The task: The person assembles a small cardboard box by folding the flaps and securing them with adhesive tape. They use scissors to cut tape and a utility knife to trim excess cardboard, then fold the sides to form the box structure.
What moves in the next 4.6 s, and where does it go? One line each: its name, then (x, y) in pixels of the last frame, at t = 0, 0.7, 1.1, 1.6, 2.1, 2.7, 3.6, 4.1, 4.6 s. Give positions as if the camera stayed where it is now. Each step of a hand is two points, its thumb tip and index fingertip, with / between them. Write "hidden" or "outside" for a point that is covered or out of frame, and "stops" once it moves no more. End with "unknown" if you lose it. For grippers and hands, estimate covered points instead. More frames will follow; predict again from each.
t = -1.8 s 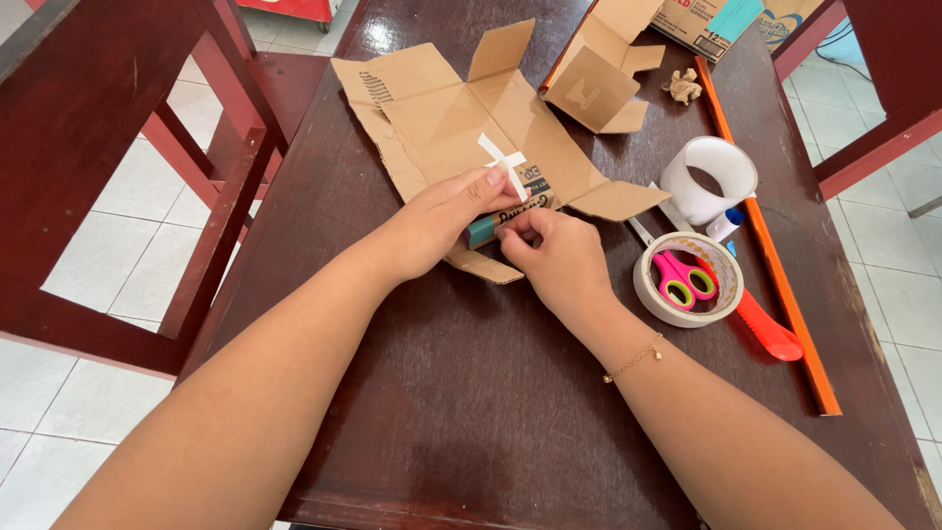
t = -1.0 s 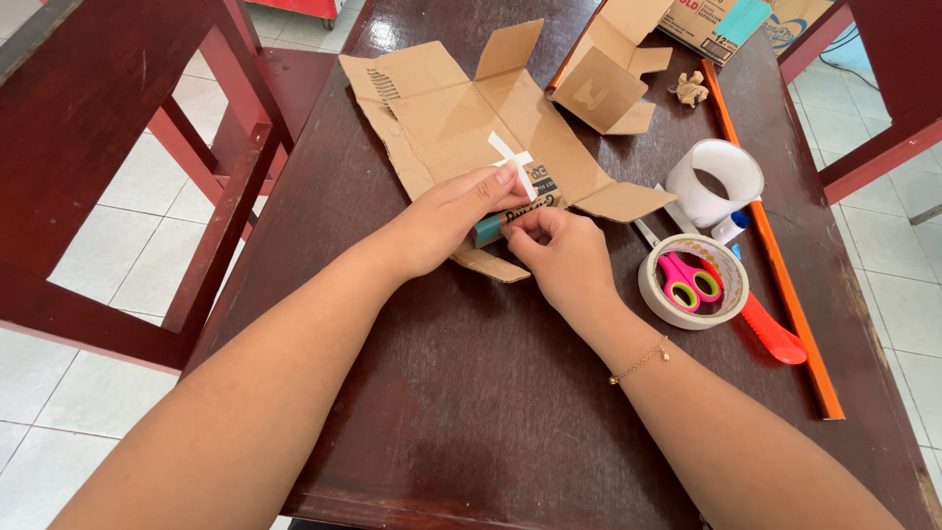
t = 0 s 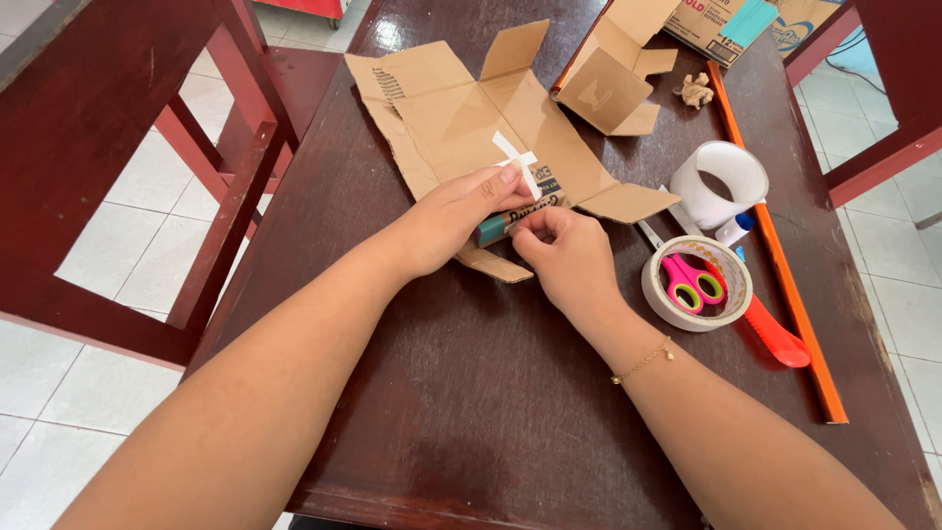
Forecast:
large flattened cardboard box: (487, 144) (472, 156) (476, 155) (476, 151) (476, 152) (481, 150) (478, 146) (474, 151) (467, 147)
white double-sided tape strip: (520, 163) (545, 183) (546, 188) (549, 190) (548, 189) (547, 185) (520, 165) (518, 170) (538, 195)
curved white tape backing strip: hidden hidden hidden hidden hidden (534, 241) (608, 269) hidden hidden
left hand: (506, 169)/(533, 202) (534, 185)/(544, 213) (531, 193)/(539, 221) (533, 198)/(543, 218) (532, 195)/(544, 217) (531, 189)/(546, 212) (501, 171)/(525, 184) (510, 176)/(520, 202) (529, 202)/(513, 215)
right hand: (519, 231)/(520, 236) (528, 245)/(532, 243) (521, 243)/(530, 248) (520, 241)/(531, 256) (524, 242)/(531, 255) (539, 251)/(559, 254) (625, 273)/(631, 267) (502, 266)/(506, 248) (523, 254)/(536, 237)

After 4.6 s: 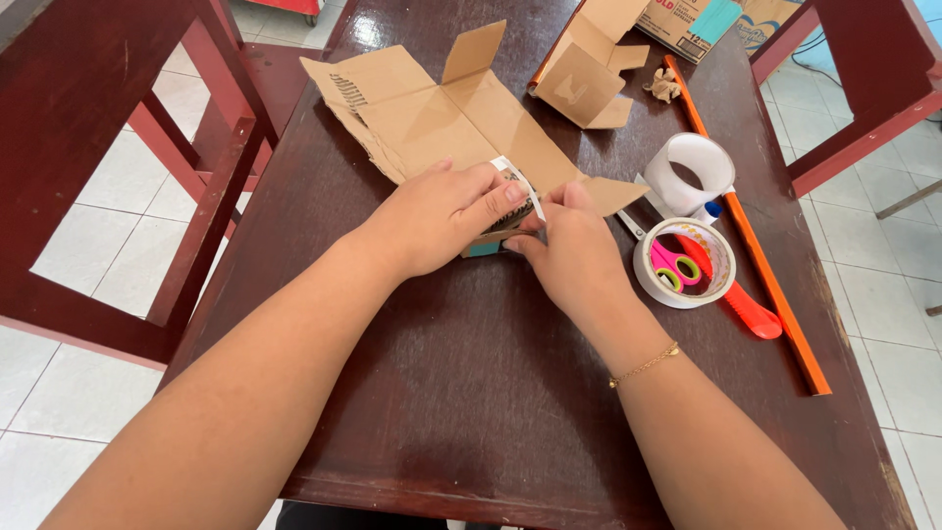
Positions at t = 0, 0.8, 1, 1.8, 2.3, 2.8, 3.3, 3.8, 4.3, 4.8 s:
large flattened cardboard box: (456, 143) (459, 131) (467, 130) (470, 126) (478, 127) (478, 131) (489, 127) (475, 124) (435, 142) (412, 155)
small purple and white box: hidden hidden hidden hidden hidden (467, 180) (489, 174) (466, 174) (466, 202) (466, 210)
white double-sided tape strip: (525, 188) (505, 193) (508, 190) (510, 175) (484, 168) (347, 89) (446, 163) (383, 99) (417, 116) (454, 145)
left hand: (517, 194)/(501, 209) (509, 187)/(504, 201) (507, 183)/(506, 201) (513, 167)/(510, 190) (487, 173)/(506, 203) (356, 94)/(414, 99) (448, 161)/(468, 173) (389, 97)/(431, 124) (428, 124)/(443, 144) (445, 141)/(457, 156)
right hand: (512, 247)/(524, 230) (523, 228)/(544, 224) (518, 236)/(532, 215) (509, 224)/(529, 213) (518, 243)/(551, 160) (487, 252)/(494, 171) (486, 249)/(486, 166) (497, 240)/(487, 164) (452, 285)/(500, 167) (463, 263)/(479, 167)

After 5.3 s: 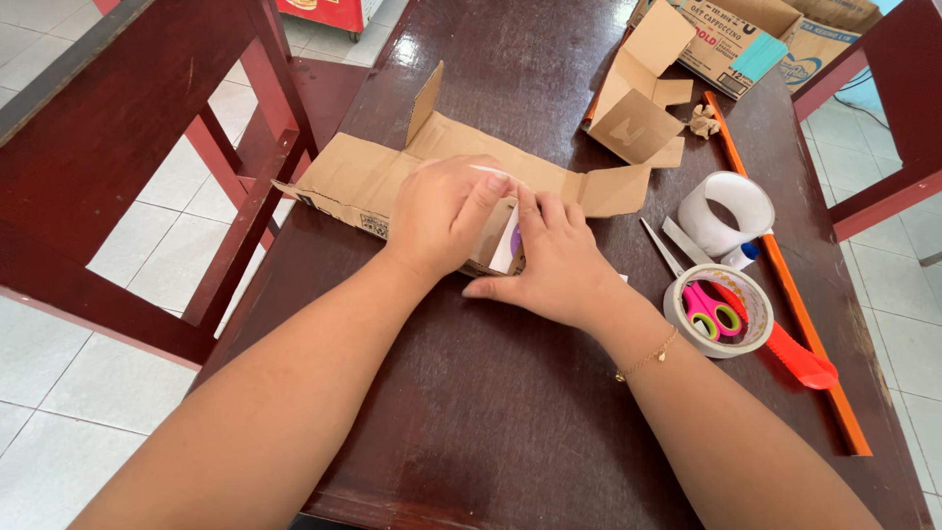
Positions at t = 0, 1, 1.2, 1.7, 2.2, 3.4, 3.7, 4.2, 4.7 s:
large flattened cardboard box: (442, 191) (444, 206) (446, 212) (443, 211) (441, 205) (449, 196) (432, 204) (449, 214) (450, 225)
small purple and white box: (509, 240) (525, 253) (532, 249) (530, 236) hidden hidden hidden (535, 247) (550, 253)
white double-sided tape strip: (493, 172) (521, 168) (539, 187) (568, 245) (593, 270) (572, 276) (562, 284) (553, 185) (558, 206)
left hand: (506, 177)/(509, 194) (511, 171)/(531, 188) (537, 199)/(553, 218) (557, 247)/(552, 257) (590, 273)/(553, 258) (576, 278)/(566, 240) (563, 282)/(556, 238) (542, 189)/(548, 201) (550, 207)/(539, 203)
right hand: (476, 295)/(521, 187) (513, 304)/(513, 195) (528, 318)/(539, 172) (522, 312)/(550, 153) (532, 280)/(550, 161) (521, 259)/(517, 226) (499, 285)/(500, 229) (523, 304)/(518, 202) (577, 224)/(567, 167)

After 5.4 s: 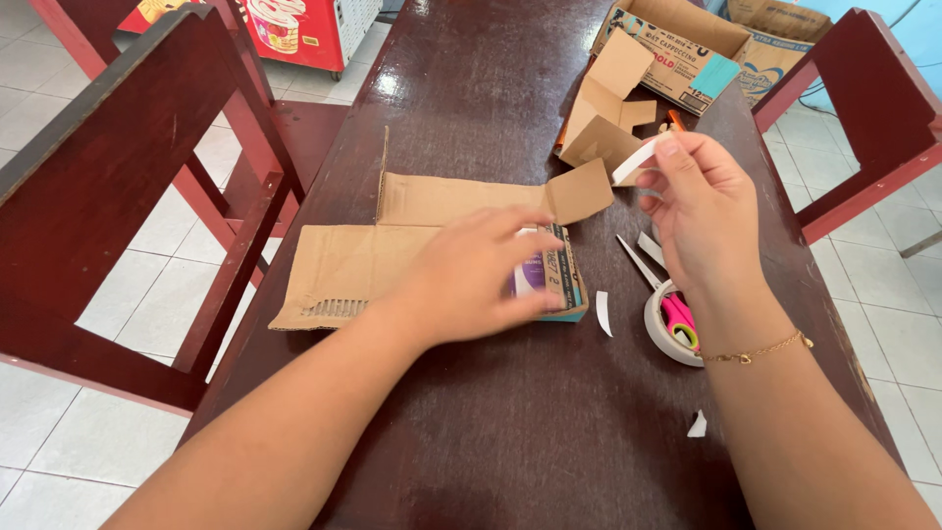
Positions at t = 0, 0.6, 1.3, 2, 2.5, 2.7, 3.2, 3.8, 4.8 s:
large flattened cardboard box: (430, 256) (434, 251) (434, 245) (447, 246) (459, 236) stops
white double-sided tape strip: (636, 160) (636, 165) (587, 178) (600, 218) (579, 230) (612, 218) (605, 235) (588, 239) (563, 259)
left hand: (552, 298)/(545, 246) (535, 324)/(537, 281) (552, 292)/(532, 279) (547, 285)/(535, 220) (553, 279)/(546, 257) (548, 286)/(547, 247) (548, 287)/(549, 248) (545, 285)/(550, 248) (546, 288)/(555, 255)
right hand: (671, 144)/(660, 148) (666, 149)/(648, 161) (603, 190)/(587, 175) (615, 228)/(624, 204) (595, 227)/(598, 199) (620, 214)/(631, 172) (610, 222)/(607, 208) (594, 236)/(592, 214) (566, 255)/(566, 230)

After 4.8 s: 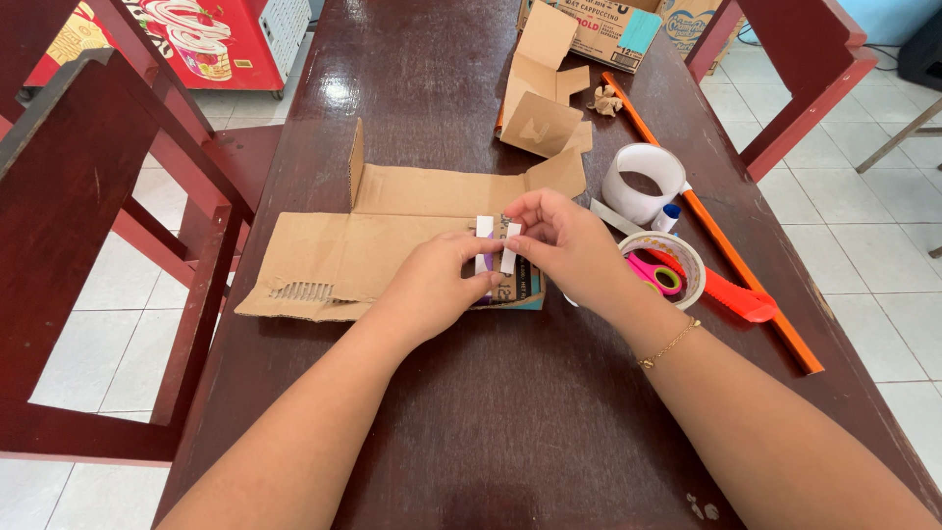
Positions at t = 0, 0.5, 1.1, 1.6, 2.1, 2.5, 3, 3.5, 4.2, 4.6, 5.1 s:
large flattened cardboard box: (406, 244) (407, 245) (406, 244) (404, 244) (424, 225) (423, 222) (403, 234) (404, 234) (414, 216) (403, 222) (396, 277)
small purple and white box: (486, 253) (486, 254) (485, 256) (486, 248) (496, 241) (486, 239) (479, 247) (478, 249) (478, 243) (474, 239) (484, 283)
white double-sided tape strip: (511, 247) (509, 249) (507, 251) (509, 249) (518, 240) (507, 239) (500, 247) (500, 248) (495, 249) (493, 243) (499, 277)
left hand: (497, 279)/(502, 245) (498, 282)/(499, 245) (499, 281)/(496, 231) (499, 284)/(505, 264) (445, 297)/(426, 289) (437, 278)/(423, 278) (445, 292)/(408, 289) (409, 300)/(380, 289) (397, 265)/(360, 272) (508, 334)/(489, 267) (456, 347)/(497, 292)
right hand: (513, 243)/(509, 218) (508, 271)/(505, 216) (505, 264)/(520, 201) (508, 220)/(516, 211) (516, 212)/(517, 214) (490, 302)/(499, 205) (463, 303)/(497, 195) (466, 303)/(486, 214) (457, 285)/(502, 199) (478, 273)/(490, 188) (492, 339)/(488, 199)

